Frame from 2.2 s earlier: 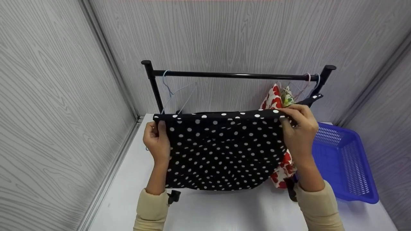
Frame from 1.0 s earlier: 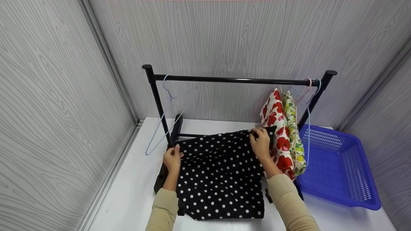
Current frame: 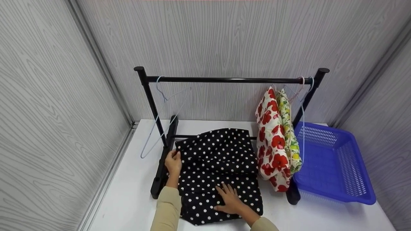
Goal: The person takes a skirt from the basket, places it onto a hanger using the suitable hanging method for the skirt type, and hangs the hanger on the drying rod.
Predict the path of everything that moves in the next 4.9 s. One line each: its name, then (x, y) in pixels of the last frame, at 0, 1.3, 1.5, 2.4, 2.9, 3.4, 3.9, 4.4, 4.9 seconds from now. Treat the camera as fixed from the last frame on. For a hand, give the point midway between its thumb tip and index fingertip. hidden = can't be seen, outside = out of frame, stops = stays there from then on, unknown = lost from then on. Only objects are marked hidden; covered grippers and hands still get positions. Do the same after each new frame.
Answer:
light blue wire hanger: (166, 111) (166, 111) (166, 111) (166, 111) (167, 111) (166, 109) (165, 122) (166, 134) (166, 144)
left hand: (175, 147) (166, 144) (155, 139) (156, 137) (158, 137) (156, 138) (156, 152) (156, 164) (157, 172)
right hand: (213, 193) (208, 198) (204, 200) (201, 204) (200, 203) (201, 201) (204, 198) (209, 191) (211, 191)

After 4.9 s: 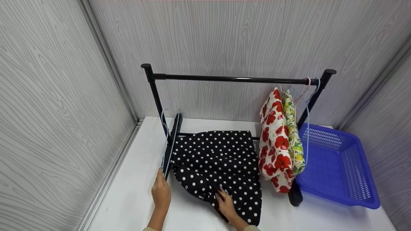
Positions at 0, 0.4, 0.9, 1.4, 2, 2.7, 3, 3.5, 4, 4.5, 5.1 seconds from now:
black polka-dot skirt: (220, 171) (221, 172) (221, 173) (224, 175) (224, 175) (226, 177) (228, 177) stops
light blue wire hanger: (170, 141) (177, 146) (184, 149) (188, 153) (197, 161) (197, 159) (196, 155) (200, 154) (204, 159) (205, 159) (205, 156)
left hand: (160, 168) (168, 173) (176, 178) (183, 183) (186, 184) (182, 169) (184, 171) (186, 164) (184, 162) (186, 160) (187, 156)
right hand: (213, 189) (213, 189) (208, 193) (194, 185) (189, 187) (190, 185) (191, 183) (194, 181) (199, 181) stops

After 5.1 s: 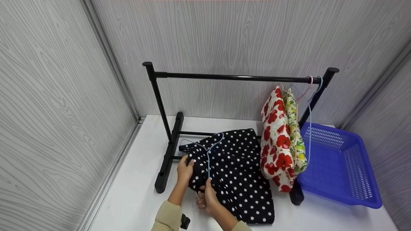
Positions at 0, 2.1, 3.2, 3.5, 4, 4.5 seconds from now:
black polka-dot skirt: (231, 175) (229, 171) (229, 171) (229, 171) (227, 172) (223, 173)
light blue wire hanger: (207, 155) (211, 153) (211, 156) (217, 155) (227, 156) (236, 156)
left hand: (188, 155) (203, 180) (190, 169) (186, 171) (182, 172) (175, 175)
right hand: (202, 180) (213, 184) (215, 185) (219, 187) (227, 188) (234, 187)

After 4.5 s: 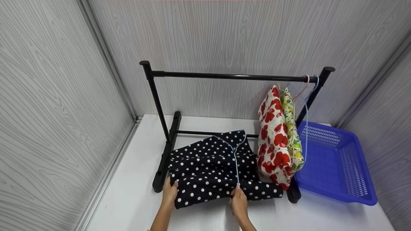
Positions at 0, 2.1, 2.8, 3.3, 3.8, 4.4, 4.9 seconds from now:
black polka-dot skirt: (221, 172) (224, 180) (222, 176) (219, 170) (216, 174) (212, 177) (210, 179)
light blue wire hanger: (234, 155) (230, 153) (232, 145) (227, 138) (224, 140) (219, 143) (217, 147)
right hand: (232, 186) (232, 186) (239, 179) (247, 173) (253, 172) (251, 175) (251, 176)

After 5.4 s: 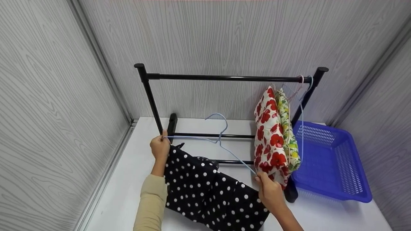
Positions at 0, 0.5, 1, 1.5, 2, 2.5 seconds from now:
black polka-dot skirt: (209, 191) (214, 180) (216, 181) (215, 179) (227, 156) (245, 140)
light blue wire hanger: (216, 148) (233, 137) (234, 137) (226, 138) (248, 119) (267, 105)
left hand: (165, 134) (176, 149) (172, 153) (167, 156) (160, 165) (162, 175)
right hand: (254, 174) (266, 169) (267, 169) (255, 171) (263, 157) (270, 145)

